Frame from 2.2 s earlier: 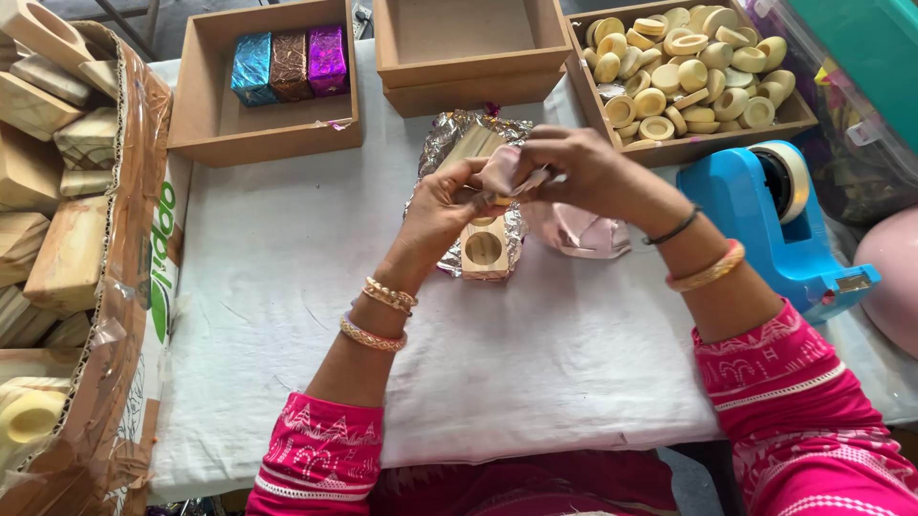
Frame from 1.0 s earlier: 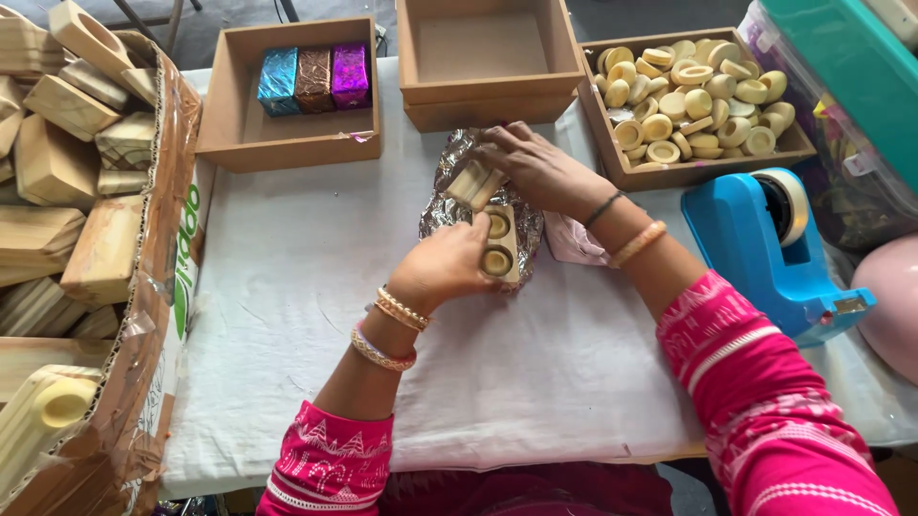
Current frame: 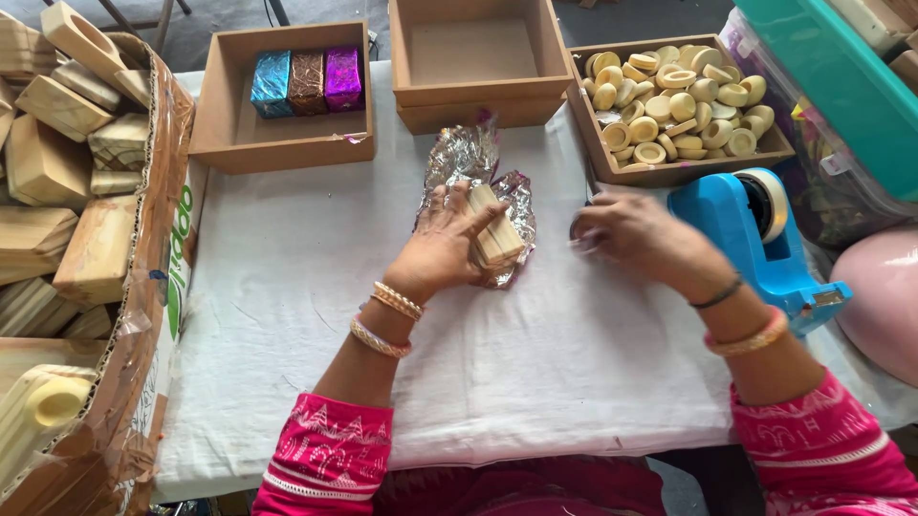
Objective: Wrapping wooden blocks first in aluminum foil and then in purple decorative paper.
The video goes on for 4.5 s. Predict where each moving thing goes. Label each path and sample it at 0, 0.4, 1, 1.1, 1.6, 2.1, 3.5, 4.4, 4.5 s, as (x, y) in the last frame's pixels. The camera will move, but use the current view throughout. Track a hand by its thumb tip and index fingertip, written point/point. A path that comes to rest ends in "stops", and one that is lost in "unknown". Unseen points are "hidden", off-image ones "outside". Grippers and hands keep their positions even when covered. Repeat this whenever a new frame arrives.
pale pink cloth: (610, 232) (664, 215) stops
wooden block with two round holes: (493, 242) (492, 244) (494, 255) (494, 255) (481, 238) (488, 182) (495, 176) (485, 226) (486, 227)
plain rectangular wooden lid block: (491, 225) (489, 228) (497, 243) (496, 243) (481, 221) (480, 166) (497, 159) (485, 208) (485, 210)
left hand: (494, 278)/(511, 199) (495, 283)/(509, 210) (494, 273)/(494, 215) (494, 273)/(492, 216) (486, 254)/(476, 205) (501, 196)/(465, 162) (433, 160)/(443, 162) (445, 166)/(437, 169) (443, 171)/(422, 154)
right hand: (584, 255)/(574, 241) (525, 190)/(515, 168) (506, 184)/(504, 168) (511, 185)/(507, 159) (512, 179)/(518, 172) (507, 200)/(512, 185) (515, 187)/(512, 141) (515, 243)/(505, 212) (517, 244)/(504, 212)

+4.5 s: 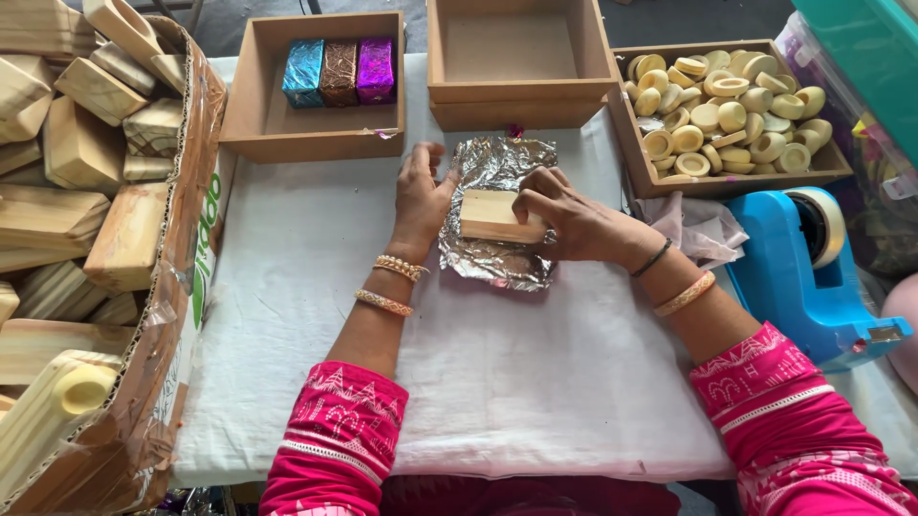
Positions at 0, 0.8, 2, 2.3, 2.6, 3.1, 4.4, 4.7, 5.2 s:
wooden block with two round holes: (502, 229) (510, 247) stops
purple and silver foil sheet: (499, 212) (502, 219) (517, 237) (507, 238) stops
left hand: (460, 168)/(439, 149) (466, 176)/(467, 167) (495, 261)/(520, 219) (504, 236)/(509, 211) (491, 218)/(512, 192) (483, 224)/(489, 206) (496, 233)/(514, 186) stops
right hand: (534, 249)/(522, 216) (536, 202)/(529, 162) (526, 203)/(527, 183) (527, 223)/(519, 198) (528, 224)/(526, 202) (529, 231)/(524, 207) (518, 212)/(526, 198) (517, 205)/(528, 195) (526, 200)/(520, 195)

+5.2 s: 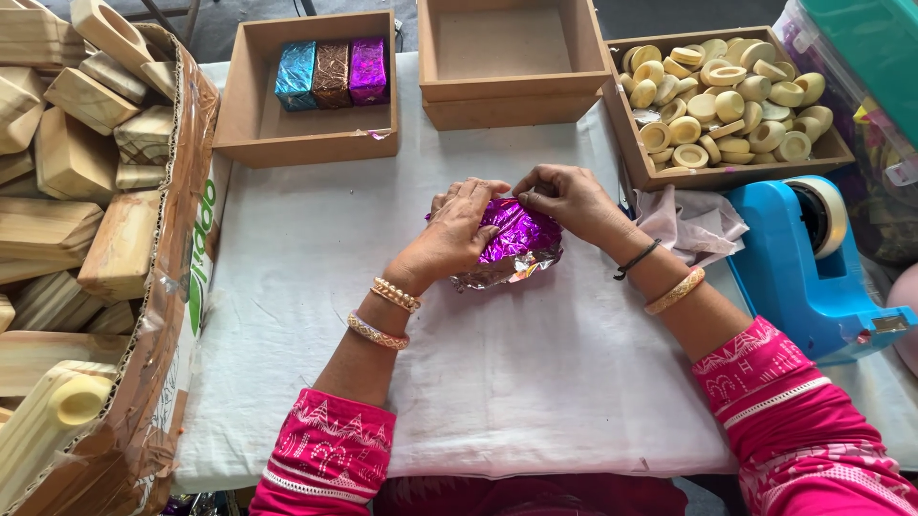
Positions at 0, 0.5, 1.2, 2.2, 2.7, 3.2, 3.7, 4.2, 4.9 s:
purple and silver foil sheet: (505, 239) (507, 234) (500, 223) (508, 207) (508, 203) (509, 214) (510, 218) (506, 223) (487, 223)
left hand: (496, 231)/(508, 190) (491, 231)/(504, 192) (478, 211)/(486, 174) (496, 178)/(499, 167) (469, 153)/(460, 135) (516, 199)/(503, 207) (502, 206)/(498, 213) (497, 210)/(502, 204) (460, 216)/(474, 209)
right hand: (524, 197)/(518, 192) (528, 192)/(521, 191) (540, 222)/(514, 177) (527, 183)/(531, 175) (528, 177)/(540, 158) (525, 181)/(537, 158) (525, 184)/(534, 156) (547, 167)/(545, 156) (669, 185)/(665, 164)

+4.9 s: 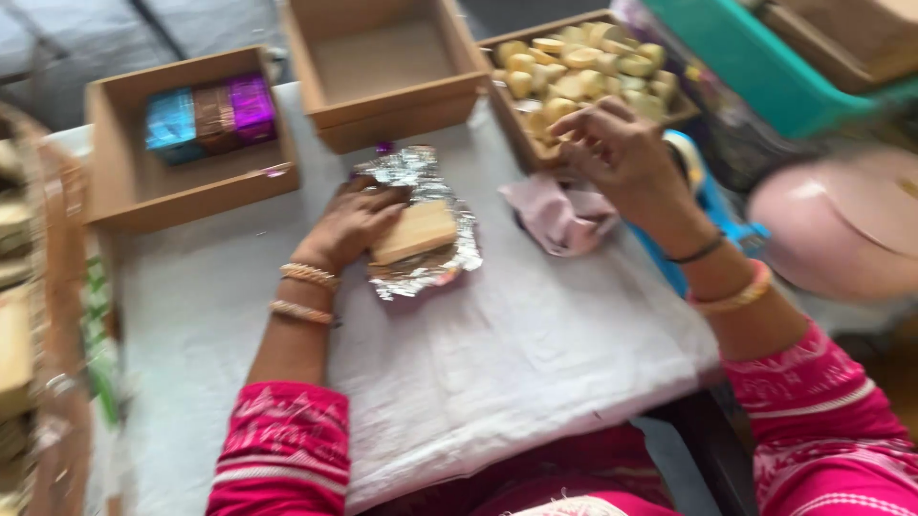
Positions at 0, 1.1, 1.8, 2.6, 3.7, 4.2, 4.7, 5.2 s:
purple and silver foil sheet: (416, 219) (416, 219) (416, 219) (427, 221) (431, 223) (431, 224) (425, 229) (424, 248)
strip of clear tape: hidden (760, 219) (752, 259) (431, 170) hidden hidden hidden hidden
left hand: (390, 219)/(402, 209) (399, 213)/(410, 200) (404, 212)/(414, 198) (414, 219)/(421, 211) (416, 219)/(423, 210) (418, 214)/(423, 208) (368, 195)/(351, 165) (365, 221)/(369, 210)
right hand: (562, 151)/(555, 134) (768, 227)/(779, 202) (763, 258)/(771, 262) (435, 182)/(432, 163) (443, 176)/(444, 167) (439, 150)/(446, 152) (441, 195)/(451, 145) (450, 208)/(447, 198)

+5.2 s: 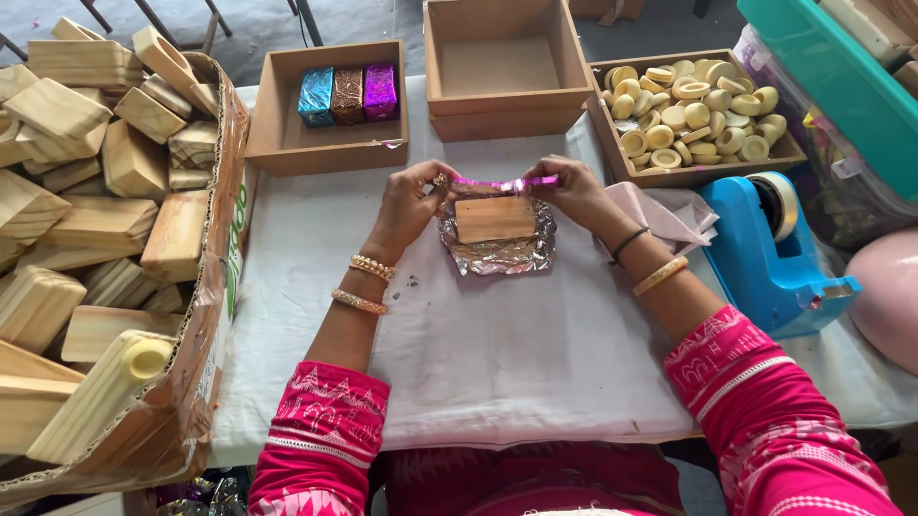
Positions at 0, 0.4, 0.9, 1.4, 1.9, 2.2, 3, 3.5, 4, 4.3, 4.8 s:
wooden block with two round holes: (496, 234) (495, 242) (493, 254) (490, 257) (485, 254) (485, 253) hidden hidden hidden hidden hidden
purple and silver foil sheet: (496, 219) (502, 234) (500, 237) (496, 236) (492, 237) (492, 237) (502, 235) stops
left hand: (450, 185)/(456, 177) (454, 239)/(470, 226) (461, 256)/(462, 245) (469, 279)/(464, 273) (449, 275)/(449, 279) (458, 281)/(452, 274) (471, 244)/(483, 228) (478, 253)/(484, 238) (482, 241)/(502, 222) stops
right hand: (526, 191)/(524, 182) (540, 226)/(527, 212) (536, 238)/(530, 219) (532, 241)/(520, 213) (529, 242)/(502, 227) (523, 245)/(502, 222) (526, 252)/(511, 223) (528, 248)/(511, 230) (532, 254)/(519, 243) (532, 254)/(512, 245) (531, 259)/(519, 249)

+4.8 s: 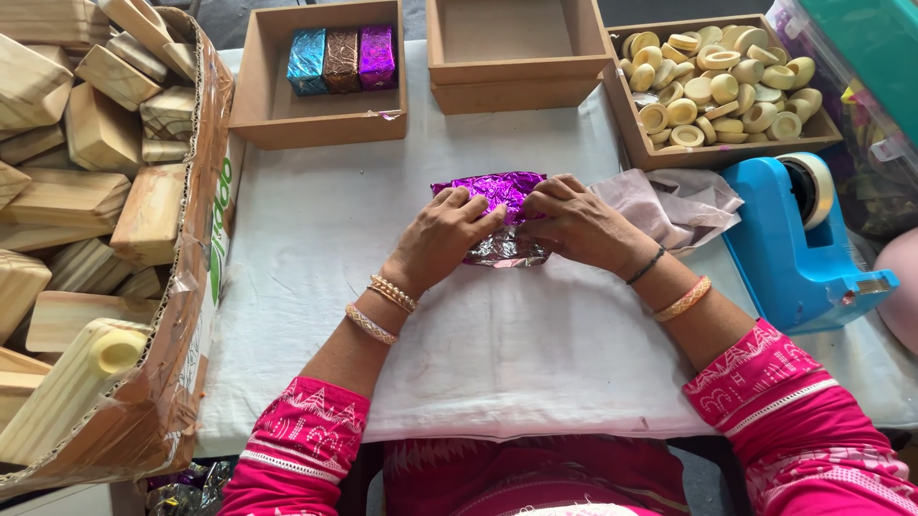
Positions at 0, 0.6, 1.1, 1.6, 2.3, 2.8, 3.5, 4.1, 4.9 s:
purple and silver foil sheet: (496, 215) (498, 216) (499, 213) (495, 205) (496, 202) (492, 201) stops
left hand: (481, 228)/(503, 206) (483, 227)/(503, 206) (483, 227)/(505, 206) (503, 246)/(504, 213) (476, 197)/(454, 198) (442, 193)/(434, 185) (419, 192)/(413, 183) (428, 174)/(413, 162) (440, 205)/(435, 172)
right hand: (531, 247)/(518, 236) (535, 239)/(528, 220) (532, 261)/(523, 246) (527, 211)/(519, 196) (523, 193)/(531, 182) (522, 191)/(528, 182) (519, 190)/(525, 181) stops

